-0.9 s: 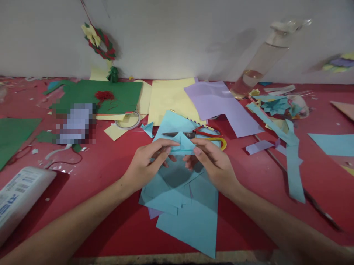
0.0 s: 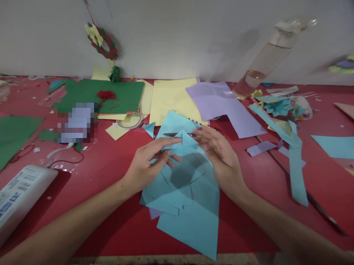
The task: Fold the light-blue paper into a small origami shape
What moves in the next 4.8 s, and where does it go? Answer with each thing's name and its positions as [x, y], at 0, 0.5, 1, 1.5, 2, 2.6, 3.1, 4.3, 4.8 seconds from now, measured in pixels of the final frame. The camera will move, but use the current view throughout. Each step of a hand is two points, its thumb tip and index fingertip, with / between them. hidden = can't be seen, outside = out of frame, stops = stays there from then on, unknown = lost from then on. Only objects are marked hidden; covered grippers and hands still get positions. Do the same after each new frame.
folded light-blue origami paper: [183, 144] [184, 147] [185, 148] [183, 149] [184, 157] [179, 163] [180, 166] [181, 178] [181, 177]
left hand: [171, 152]/[182, 141] [173, 155]/[184, 144] [176, 158]/[185, 142] [180, 161]/[185, 150] [182, 162]/[183, 158] [172, 149]/[177, 148] [175, 152]/[176, 152] [179, 166]/[179, 163] [179, 165]/[180, 162]
right hand: [207, 141]/[201, 127] [198, 150]/[200, 137] [189, 161]/[188, 147] [190, 159]/[187, 158] [198, 160]/[195, 159] [196, 154]/[188, 152] [191, 156]/[184, 155] [184, 167]/[189, 176] [184, 166]/[189, 175]

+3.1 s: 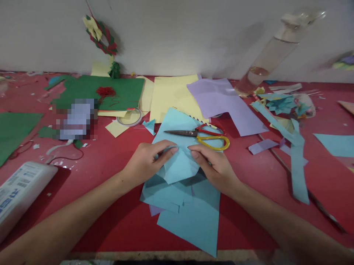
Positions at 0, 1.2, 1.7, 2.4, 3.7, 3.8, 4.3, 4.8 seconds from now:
folded light-blue origami paper: [180, 163] [182, 176] [182, 174] [182, 174] [182, 174] [182, 174] [182, 174] [181, 177]
left hand: [176, 150]/[177, 150] [180, 164]/[180, 161] [180, 163]/[181, 159] [180, 163]/[181, 161] [179, 163]/[180, 161] [179, 162]/[180, 161] [179, 163]/[176, 163] [179, 166]/[173, 166]
right hand: [192, 153]/[184, 153] [184, 165]/[189, 174] [185, 164]/[190, 173] [186, 163]/[191, 171] [187, 161]/[189, 170] [187, 161]/[189, 170] [185, 162]/[188, 170] [184, 163]/[191, 174]

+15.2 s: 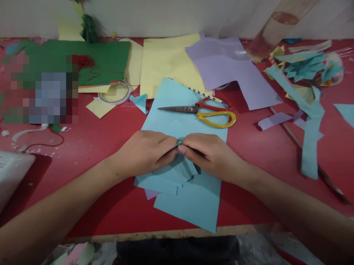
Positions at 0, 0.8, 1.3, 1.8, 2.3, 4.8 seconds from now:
folded light-blue origami paper: [179, 165] [179, 165] [180, 165] [180, 165] [180, 165] [176, 152]
left hand: [177, 149]/[165, 153] [177, 149]/[165, 153] [177, 148]/[166, 153] [177, 149]/[166, 153] [176, 149]/[165, 153] [174, 137]/[162, 147]

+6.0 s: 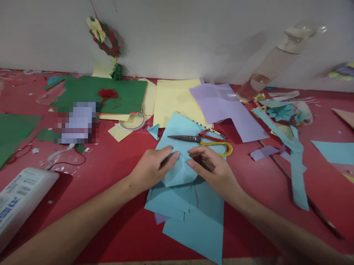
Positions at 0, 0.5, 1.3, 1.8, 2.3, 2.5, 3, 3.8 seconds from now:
folded light-blue origami paper: [181, 167] [185, 162] [191, 156] [191, 171] [185, 181] [180, 173] [184, 174] [187, 172]
left hand: [178, 155]/[164, 163] [181, 156]/[166, 160] [185, 165]/[184, 158] [178, 148]/[181, 143] [186, 157]/[187, 148] [183, 155]/[182, 151] [185, 161]/[186, 154] [186, 161]/[187, 155]
right hand: [189, 161]/[189, 154] [196, 156]/[195, 150] [196, 159]/[198, 151] [209, 169]/[199, 178] [197, 184]/[189, 187] [193, 185]/[186, 188] [200, 170]/[189, 174] [198, 169]/[190, 167]

